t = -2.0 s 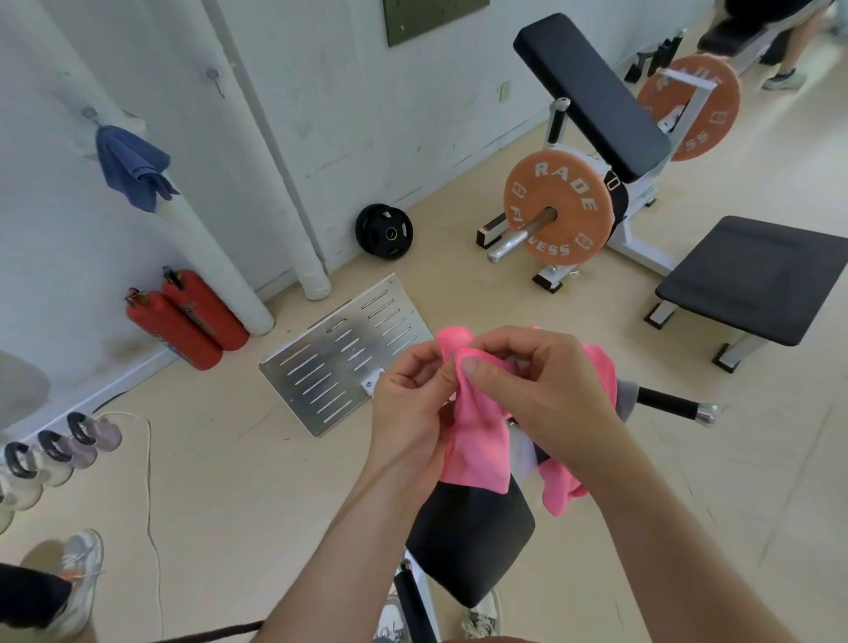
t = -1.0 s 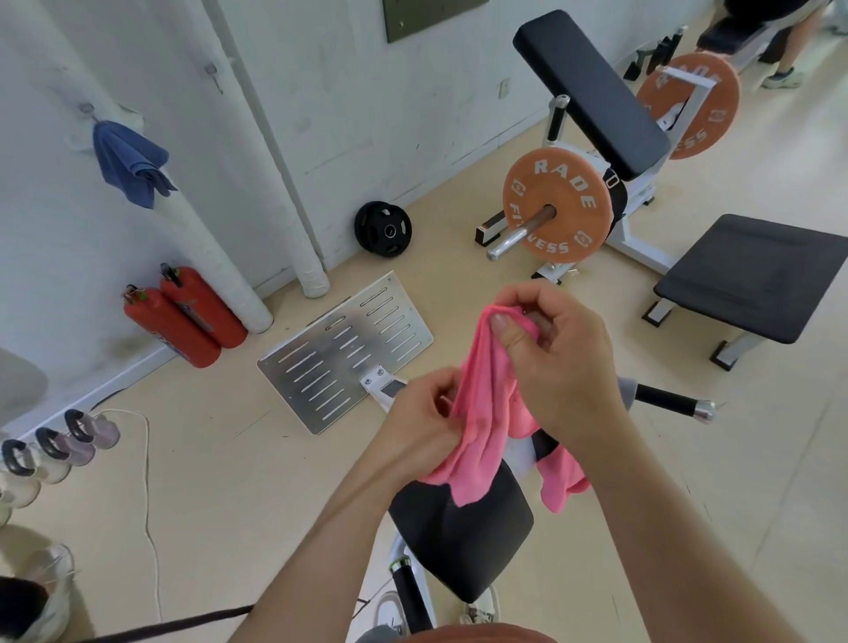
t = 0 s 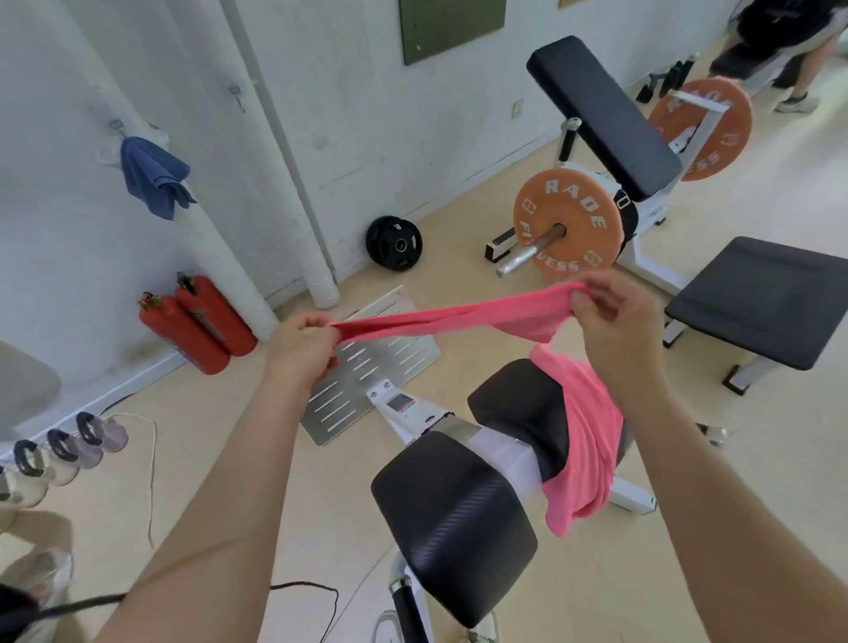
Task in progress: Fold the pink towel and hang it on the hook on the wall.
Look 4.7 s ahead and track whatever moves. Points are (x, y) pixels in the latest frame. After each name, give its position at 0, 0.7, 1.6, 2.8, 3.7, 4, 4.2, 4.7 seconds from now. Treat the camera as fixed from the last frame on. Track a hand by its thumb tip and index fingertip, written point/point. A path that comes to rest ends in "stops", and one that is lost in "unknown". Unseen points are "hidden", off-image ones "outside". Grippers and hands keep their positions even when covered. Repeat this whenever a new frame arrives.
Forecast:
pink towel: (470, 318) (455, 494) (464, 470) (489, 484) (461, 445) (481, 438) (487, 425) (389, 382)
left hand: (336, 333)/(337, 325) (364, 523)/(367, 542) (362, 489)/(367, 467) (484, 457)/(488, 445) (447, 402)/(449, 393) (438, 405)/(443, 393) (427, 389)/(429, 379) (348, 357)/(350, 338)
right hand: (577, 299)/(568, 283) (548, 508)/(552, 540) (552, 500)/(549, 491) (493, 445)/(478, 433) (545, 436)/(522, 425) (545, 397)/(534, 391) (522, 360)/(511, 353) (448, 306)/(432, 303)

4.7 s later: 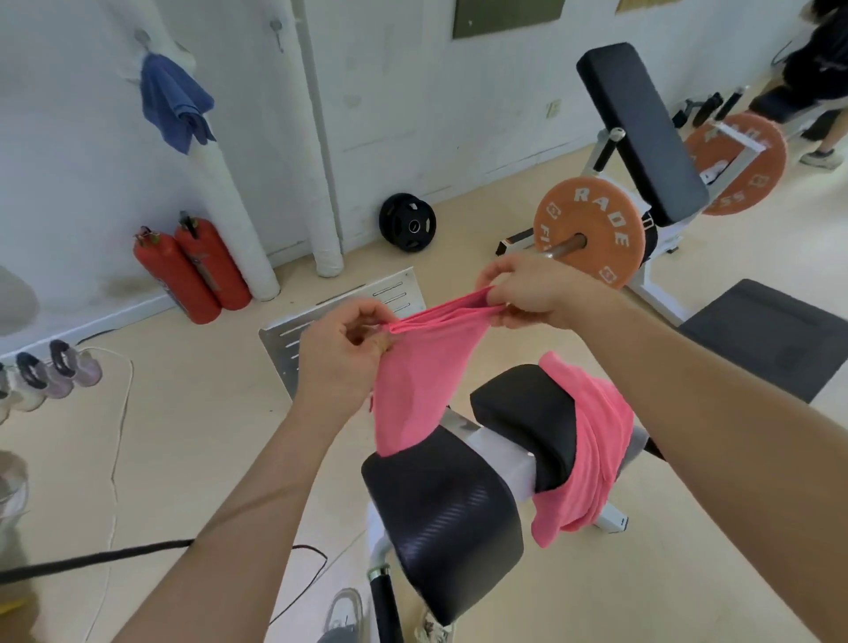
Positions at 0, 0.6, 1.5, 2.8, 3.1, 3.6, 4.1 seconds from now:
pink towel: (421, 371) (414, 374) (451, 507) (444, 492) (442, 493) (437, 494) (451, 514)
left hand: (383, 337)/(394, 318) (392, 434)/(417, 427) (452, 549)/(464, 551) (394, 459)/(379, 458) (391, 459)/(386, 468) (383, 450)/(379, 461) (397, 445)/(389, 441)
right hand: (494, 301)/(478, 295) (493, 388)/(477, 375) (538, 582)/(516, 553) (417, 539)/(437, 543) (419, 535)/(438, 540) (418, 522)/(440, 555) (511, 530)/(522, 525)

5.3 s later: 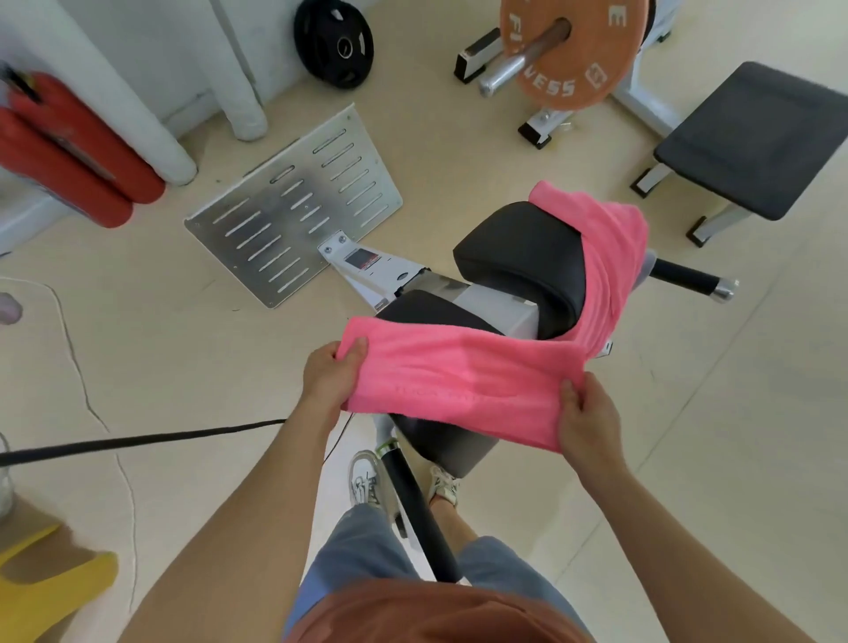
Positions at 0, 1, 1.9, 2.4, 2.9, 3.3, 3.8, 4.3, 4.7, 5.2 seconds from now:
pink towel: (464, 382) (475, 369) (496, 331) (505, 366) (507, 359) (546, 337) (513, 319) (478, 280) (186, 218) hidden
left hand: (365, 335)/(363, 352) (481, 333)/(473, 327) (520, 353)/(514, 297) (507, 342)/(483, 298) (548, 325)/(517, 305) (495, 359)/(471, 339) (423, 195)/(411, 173) (414, 175)/(406, 182) (269, 328)/(249, 252) unknown
right hand: (570, 382)/(561, 395) (497, 321)/(509, 363) (483, 306)/(514, 352) (530, 324)/(530, 345) (511, 345)/(515, 227) (565, 282)/(585, 213) (614, 231)/(647, 211) (538, 215)/(582, 179) (70, 229)/(124, 234) unknown

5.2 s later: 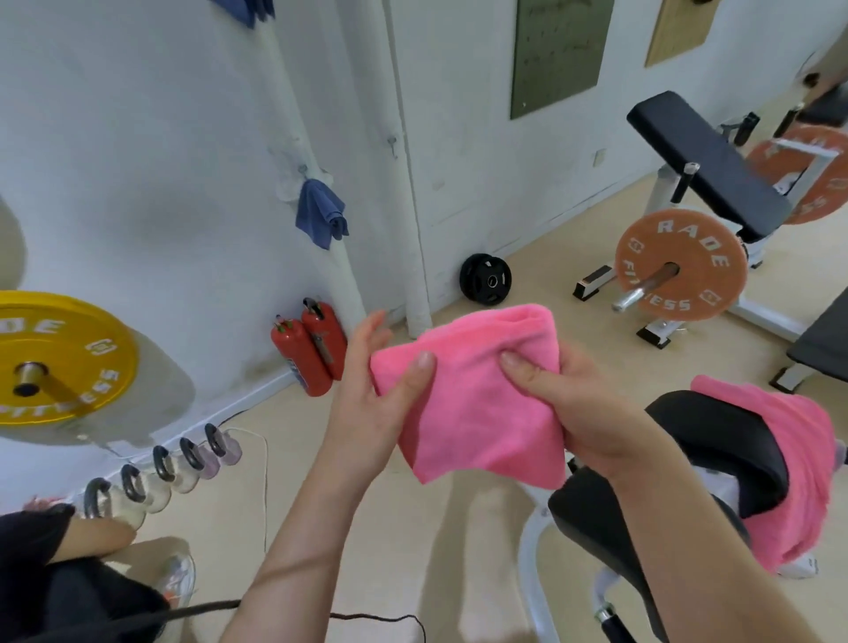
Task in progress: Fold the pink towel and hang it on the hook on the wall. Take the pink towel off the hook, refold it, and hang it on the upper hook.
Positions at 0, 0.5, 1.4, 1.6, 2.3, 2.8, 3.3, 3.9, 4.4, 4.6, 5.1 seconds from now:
pink towel: (480, 398) (437, 316) (351, 178) (356, 141) (407, 181) (401, 175) (410, 196) (403, 185) stops
left hand: (435, 357)/(400, 313) (397, 230)/(403, 235) (321, 129)/(333, 145) (329, 90)/(336, 87) (398, 131)/(394, 134) (389, 149)/(397, 145) (391, 159)/(396, 155) (385, 167)/(390, 155) (398, 158)/(400, 168) (410, 172)/(420, 165) (475, 237)/(490, 237)
right hand: (496, 357)/(482, 355) (444, 252)/(433, 216) (331, 106)/(334, 105) (331, 82)/(333, 85) (405, 136)/(406, 141) (403, 147)/(406, 152) (400, 167)/(404, 164) (396, 159)/(402, 161) (412, 153)/(406, 153) (431, 170)/(426, 172) (508, 259)/(504, 265)

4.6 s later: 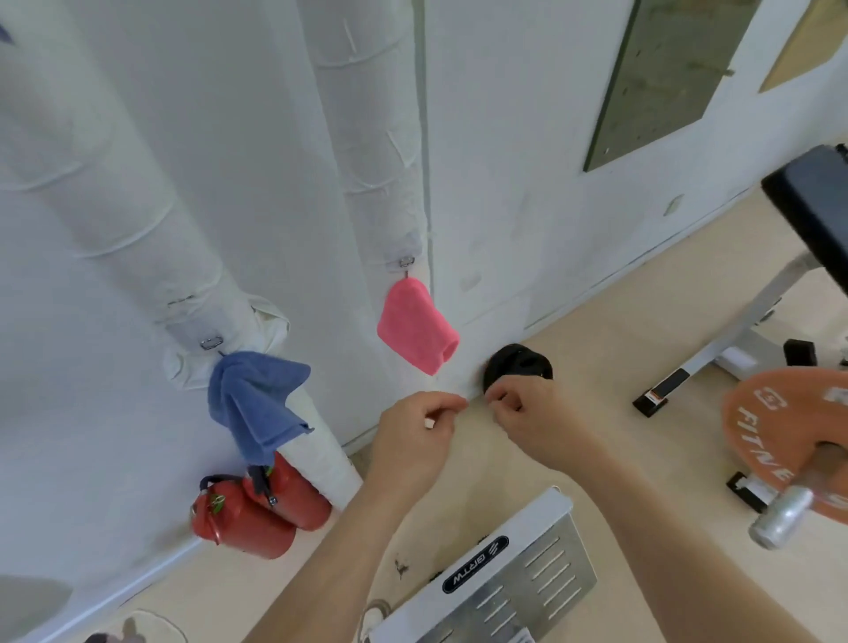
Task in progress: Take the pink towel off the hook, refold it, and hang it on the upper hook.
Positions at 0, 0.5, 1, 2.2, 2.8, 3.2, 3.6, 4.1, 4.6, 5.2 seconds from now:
left hand: (446, 412)/(473, 403) outside outside outside unknown
right hand: (495, 400)/(483, 404) outside outside outside unknown

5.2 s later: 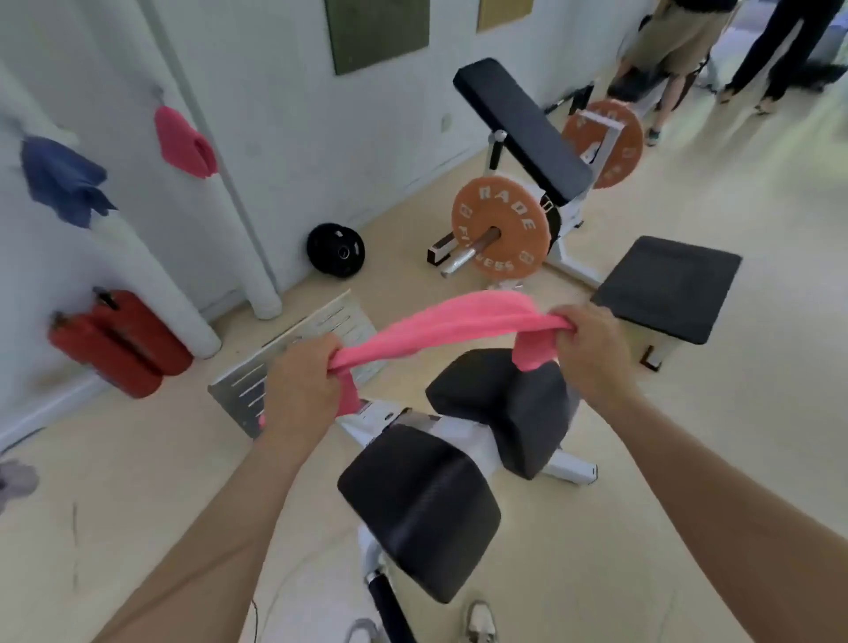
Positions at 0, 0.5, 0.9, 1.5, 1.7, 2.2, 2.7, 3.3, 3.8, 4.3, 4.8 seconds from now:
pink towel: (450, 325) (466, 438) (447, 452) (465, 432) (466, 430) (446, 443) (444, 419) (446, 421) (422, 405) (377, 397) (294, 376)
left hand: (326, 371)/(334, 371) (348, 554)/(368, 549) (297, 546)/(313, 532) (410, 481)/(422, 480) (412, 472)/(422, 476) (423, 430)/(431, 431) (415, 383)/(424, 367) (420, 375)/(427, 361) (362, 354)/(363, 350) (270, 399)/(273, 386) (286, 366)/(304, 355)
right hand: (568, 327)/(547, 314) (562, 450)/(558, 456) (547, 482)/(550, 494) (544, 429)/(539, 431) (543, 416)/(545, 419) (456, 381)/(457, 402) (426, 379)/(417, 374) (434, 382)/(417, 372) (462, 389)/(445, 388) (446, 346)/(445, 353) (384, 360)/(371, 347)

